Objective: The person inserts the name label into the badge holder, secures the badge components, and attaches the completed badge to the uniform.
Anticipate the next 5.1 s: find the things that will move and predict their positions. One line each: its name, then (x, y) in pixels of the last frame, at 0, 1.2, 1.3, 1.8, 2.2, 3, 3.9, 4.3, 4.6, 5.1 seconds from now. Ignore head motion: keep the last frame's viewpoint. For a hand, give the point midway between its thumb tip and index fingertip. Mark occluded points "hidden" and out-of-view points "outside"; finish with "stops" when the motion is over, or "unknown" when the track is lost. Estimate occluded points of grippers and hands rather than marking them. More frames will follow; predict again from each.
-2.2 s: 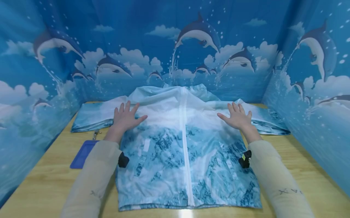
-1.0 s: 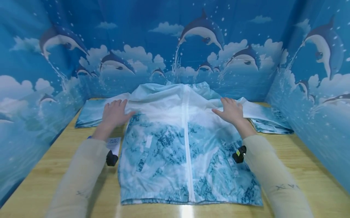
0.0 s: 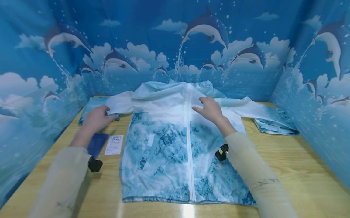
blue badge holder with metal clip: (97, 145) (97, 145) (97, 145) (97, 145) (87, 147) (85, 147) (82, 149) (81, 149) (81, 148) (83, 143)
left hand: (112, 114) (95, 130) (95, 131) (95, 136) (95, 137) (95, 138) (94, 139) (91, 139) (89, 135) (88, 126)
right hand: (195, 103) (168, 113) (166, 114) (158, 117) (149, 119) (135, 122) (124, 126) (122, 127) stops

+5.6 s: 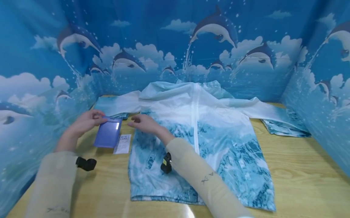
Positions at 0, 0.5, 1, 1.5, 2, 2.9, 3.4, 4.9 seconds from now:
blue badge holder with metal clip: (108, 133) (117, 129) (125, 126) (136, 121) (147, 117) (167, 114) (176, 113) (193, 114)
left hand: (106, 117) (114, 113) (120, 111) (129, 108) (141, 105) (161, 101) (169, 101) (188, 101)
right hand: (128, 121) (127, 119) (132, 115) (141, 111) (153, 108) (173, 104) (182, 103) (198, 105)

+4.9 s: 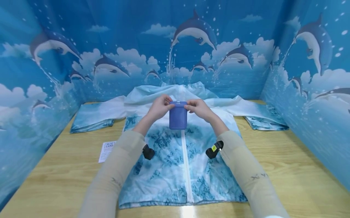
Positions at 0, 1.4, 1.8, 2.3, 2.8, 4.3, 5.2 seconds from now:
blue badge holder with metal clip: (178, 116) (177, 117) (177, 117) (176, 117) (174, 116) (173, 117) (174, 108)
right hand: (182, 106) (181, 108) (181, 108) (180, 107) (183, 101) (177, 101) (179, 103)

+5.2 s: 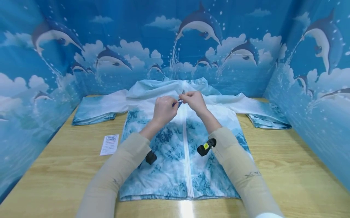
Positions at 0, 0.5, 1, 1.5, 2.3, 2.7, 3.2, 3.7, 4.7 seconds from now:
blue badge holder with metal clip: (177, 104) (177, 112) (176, 113) (175, 113) (175, 112) (177, 111) (178, 111) (179, 112) (182, 112)
right hand: (182, 99) (181, 100) (179, 101) (179, 101) (174, 98) (177, 99) (178, 100) (181, 101) (183, 101)

